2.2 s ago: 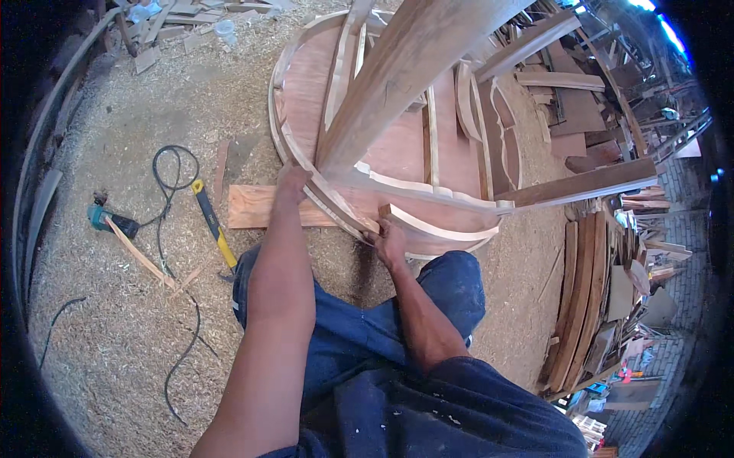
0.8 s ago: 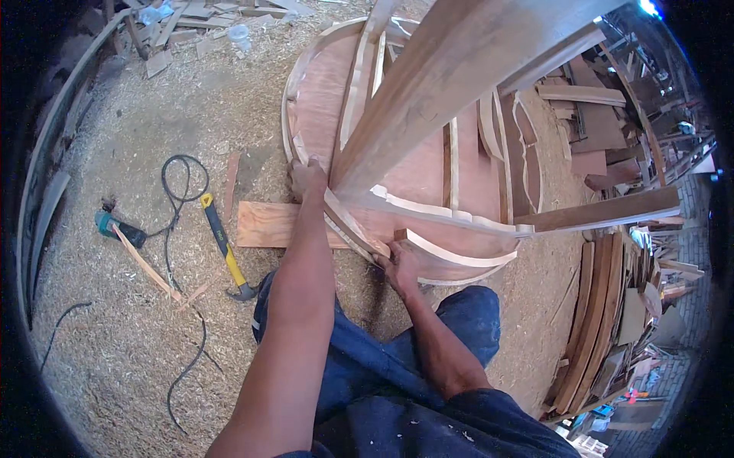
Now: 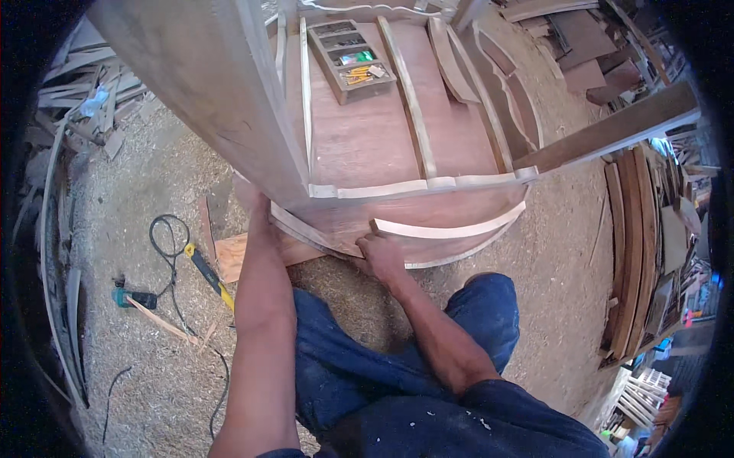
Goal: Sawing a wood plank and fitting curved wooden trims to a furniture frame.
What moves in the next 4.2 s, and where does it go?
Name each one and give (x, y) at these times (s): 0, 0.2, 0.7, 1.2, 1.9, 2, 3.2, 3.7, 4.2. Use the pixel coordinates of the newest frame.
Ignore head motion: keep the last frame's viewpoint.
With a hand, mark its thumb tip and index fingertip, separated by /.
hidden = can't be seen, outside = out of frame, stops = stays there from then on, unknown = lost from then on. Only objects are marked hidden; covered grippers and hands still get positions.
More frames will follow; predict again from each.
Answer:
curved wooden trim piece: (294, 224) (293, 226) (295, 224) (285, 222) (302, 212) (293, 213) (281, 217) (277, 213) (277, 207)
left hand: (260, 172)/(246, 177) (257, 172)/(244, 180) (264, 173)/(251, 179) (241, 163)/(244, 175) (254, 161)/(256, 168) (244, 206)/(243, 208) (251, 225)/(245, 225) stops
right hand: (355, 259)/(362, 248) (355, 259)/(362, 249) (358, 258)/(365, 248) (352, 257)/(359, 243) (270, 190)/(281, 181) (265, 188)/(279, 182) (247, 176)/(265, 178) (251, 164)/(257, 174) (257, 163)/(265, 170)

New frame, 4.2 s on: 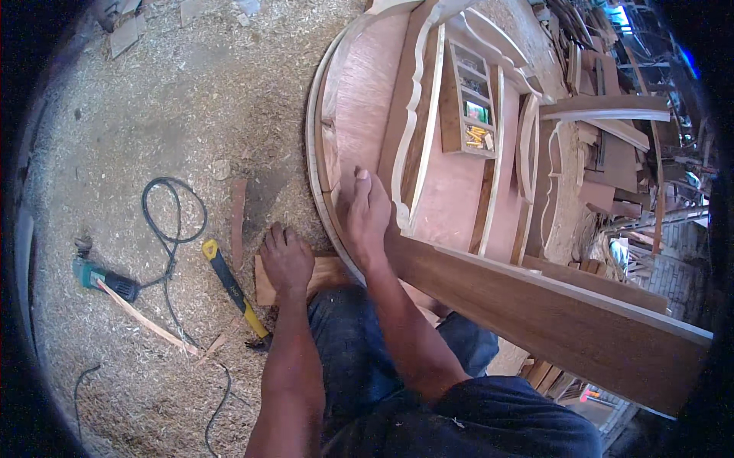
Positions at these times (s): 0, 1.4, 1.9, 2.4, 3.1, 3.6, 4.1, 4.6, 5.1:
curved wooden trim piece: (358, 247) (347, 250) (347, 248) (340, 246) (342, 245) (341, 247) (337, 241) (352, 236) (352, 253)
left hand: (298, 242)/(289, 234) (295, 240)/(285, 232) (296, 241)/(285, 233) (296, 240)/(287, 233) (293, 238)/(283, 230) (292, 239)/(282, 231) (299, 213)/(283, 192) (333, 175)/(320, 136) (328, 171)/(319, 132)
right hand: (352, 185)/(348, 188) (326, 208)/(339, 178) (328, 209)/(342, 180) (325, 206)/(339, 180) (323, 210)/(332, 178) (323, 208)/(332, 181) (324, 202)/(335, 181) (327, 212)/(349, 182) (402, 314)/(409, 296)

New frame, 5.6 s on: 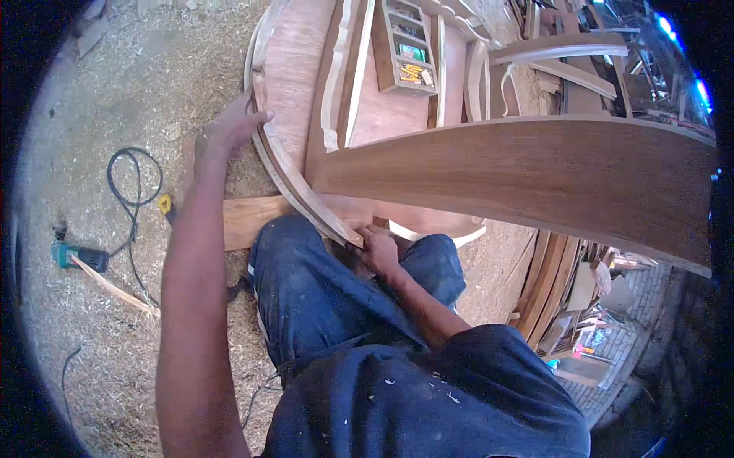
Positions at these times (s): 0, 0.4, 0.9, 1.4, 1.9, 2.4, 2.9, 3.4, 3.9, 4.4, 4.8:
curved wooden trim piece: (297, 191) (307, 197) (310, 200) (312, 199) (313, 203) (316, 203) (312, 203) (312, 203) (308, 204) (300, 193) (314, 192)
left hand: (265, 114)/(255, 94) (291, 152)/(265, 147) (291, 153)/(263, 140) (289, 149)/(257, 138) (296, 158)/(263, 148) (297, 164)/(265, 146) (295, 163)/(266, 145) (293, 162)/(263, 143) (292, 158)/(261, 134) (288, 157)/(255, 136) (301, 165)/(267, 150)
right hand: (353, 247)/(356, 232) (354, 249)/(356, 232) (358, 251)/(358, 232) (354, 249)/(355, 231) (358, 256)/(359, 238) (361, 258)/(361, 240) (358, 261)/(359, 241) (358, 262)/(361, 240) (356, 259)/(358, 239) (344, 257)/(348, 239) (352, 246)/(354, 226)

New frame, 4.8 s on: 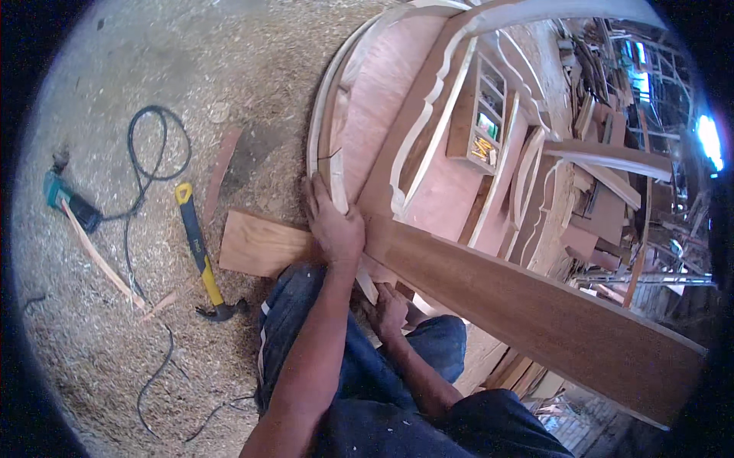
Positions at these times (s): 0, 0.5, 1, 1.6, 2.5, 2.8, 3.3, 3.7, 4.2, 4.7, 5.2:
curved wooden trim piece: (347, 238) (350, 239) (343, 230) (343, 231) (358, 223) (351, 215) (352, 240) (341, 249) (317, 241) (324, 228) (320, 240)
left hand: (345, 208)/(315, 178) (346, 205)/(317, 175) (345, 202)/(318, 176) (348, 197)/(321, 173) (359, 193)/(325, 170) (363, 207)/(316, 189) (350, 207)/(318, 185) (335, 215)/(317, 186) (326, 186)/(316, 155) (327, 167)/(326, 146) (325, 168)/(323, 153)
right hand: (364, 301)/(373, 282) (363, 298)/(374, 282) (357, 292)/(368, 272) (362, 284)/(369, 265) (364, 105)/(343, 124) (371, 112)/(336, 135) (330, 170)/(328, 161) (330, 170)/(329, 163) (334, 152)/(322, 146) (329, 153)/(330, 145) (444, 314)/(438, 300)

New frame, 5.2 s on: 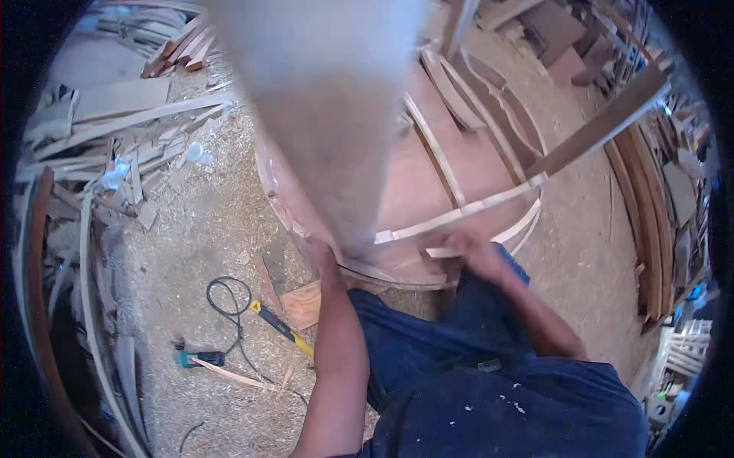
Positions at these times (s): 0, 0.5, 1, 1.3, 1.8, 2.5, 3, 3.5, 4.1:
curved wooden trim piece: (365, 273) (358, 286) (357, 326) (368, 288) (368, 300) (370, 298) (368, 309) (369, 308) (354, 294)
left hand: (323, 231)/(318, 225) (306, 237)/(287, 233) (268, 271)/(252, 266) (318, 247)/(297, 236) (294, 266)/(272, 254) (291, 261)/(275, 254) (273, 272)/(255, 265) stops
right hand: (451, 245)/(445, 238) (486, 193)/(489, 186) (489, 201)/(488, 186) (452, 249)/(453, 232) (411, 301)/(405, 284) (411, 304)/(403, 288) (411, 302)/(402, 286) (437, 307)/(426, 292) (425, 299)/(417, 287)

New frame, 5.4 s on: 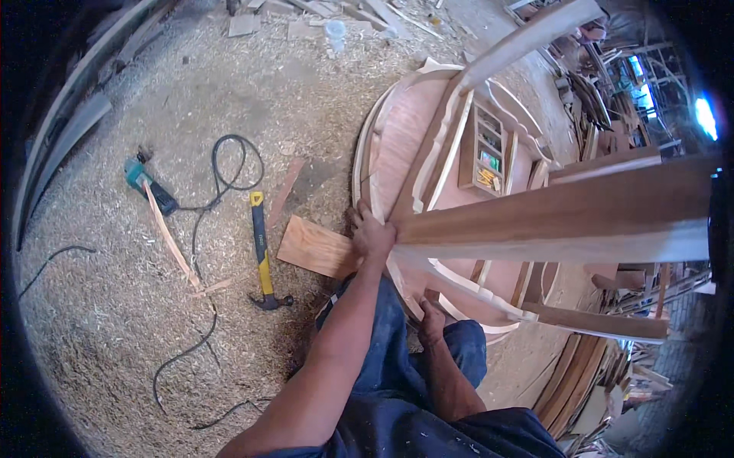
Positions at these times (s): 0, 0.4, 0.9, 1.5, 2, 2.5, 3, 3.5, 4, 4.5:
curved wooden trim piece: (389, 259) (392, 261) (387, 255) (387, 256) (386, 254) (388, 257) (392, 263) (392, 281) (390, 266) (384, 265)
left hand: (388, 224)/(360, 204) (388, 226)/(361, 205) (380, 201)/(362, 177) (377, 202)/(362, 176) (381, 205)/(360, 181) (381, 214)/(358, 193) (386, 224)/(363, 197) unknown
right hand: (423, 300)/(416, 302) (424, 303)/(418, 300) (423, 303)/(417, 301) (427, 300)/(418, 307) (427, 301)/(419, 309) (429, 301)/(420, 306) (433, 310)/(424, 316) (436, 311)/(423, 318) (432, 315)/(424, 322) (425, 301)/(418, 308)

